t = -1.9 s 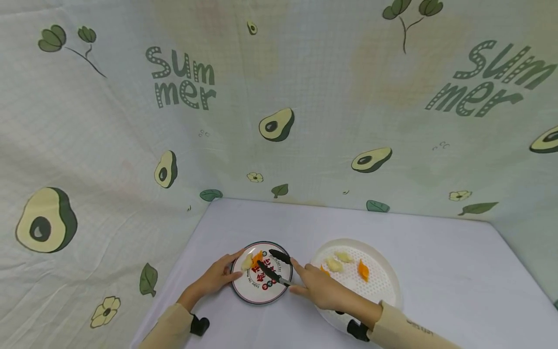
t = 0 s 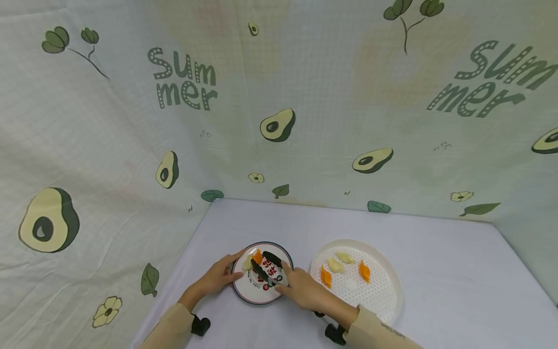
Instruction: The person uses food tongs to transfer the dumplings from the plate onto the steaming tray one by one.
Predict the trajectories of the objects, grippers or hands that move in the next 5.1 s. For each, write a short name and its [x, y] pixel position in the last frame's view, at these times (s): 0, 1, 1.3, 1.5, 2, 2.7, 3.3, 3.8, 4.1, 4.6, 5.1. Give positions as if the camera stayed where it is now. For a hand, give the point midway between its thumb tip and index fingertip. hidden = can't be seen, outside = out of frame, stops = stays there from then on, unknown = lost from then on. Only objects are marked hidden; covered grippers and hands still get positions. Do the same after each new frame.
black-tipped metal food tongs: [279, 274] [278, 274] [279, 275] [279, 274] [281, 276] [290, 275] [316, 281] [351, 292] [365, 299] [378, 303] [379, 304]
orange dumpling: [257, 257] [258, 256] [259, 256] [259, 256] [259, 259] [266, 257] [292, 260] [325, 265] [338, 271] [352, 277] [354, 280]
right hand: [279, 278] [278, 277] [278, 278] [280, 278] [281, 281] [292, 282] [323, 290] [360, 303] [375, 310] [389, 315] [390, 317]

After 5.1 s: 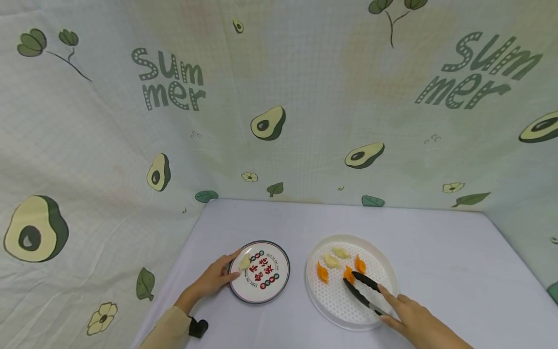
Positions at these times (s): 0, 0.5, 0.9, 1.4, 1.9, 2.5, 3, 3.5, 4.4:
black-tipped metal food tongs: [374, 298] [375, 299] [377, 299] [369, 286] [323, 272] [274, 275] [262, 280] stops
right hand: [385, 309] [386, 311] [389, 312] [381, 299] [332, 278] [277, 280] [264, 283] stops

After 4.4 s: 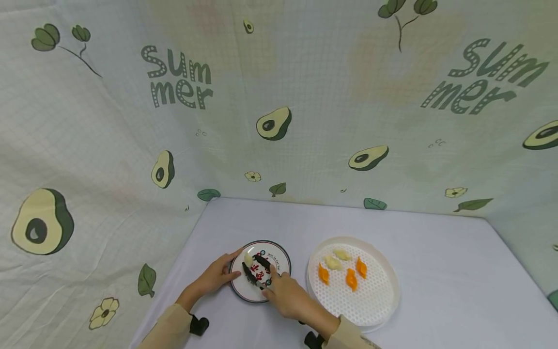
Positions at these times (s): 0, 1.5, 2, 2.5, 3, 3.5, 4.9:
black-tipped metal food tongs: [264, 278] [276, 280] [294, 284] [331, 293] [362, 308] [366, 312] [295, 305]
pale yellow dumpling: [248, 260] [255, 261] [268, 262] [305, 269] [335, 280] [339, 288] [341, 292]
right hand: [267, 283] [277, 286] [299, 291] [339, 305] [370, 318] [376, 325] [301, 316]

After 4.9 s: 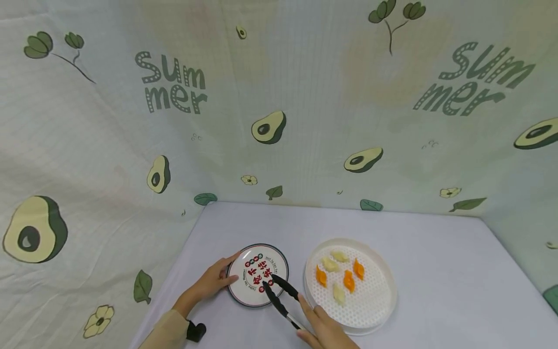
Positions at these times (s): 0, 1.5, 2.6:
black-tipped metal food tongs: [292, 307] [271, 290] [273, 292]
right hand: [298, 319] [275, 298] [277, 304]

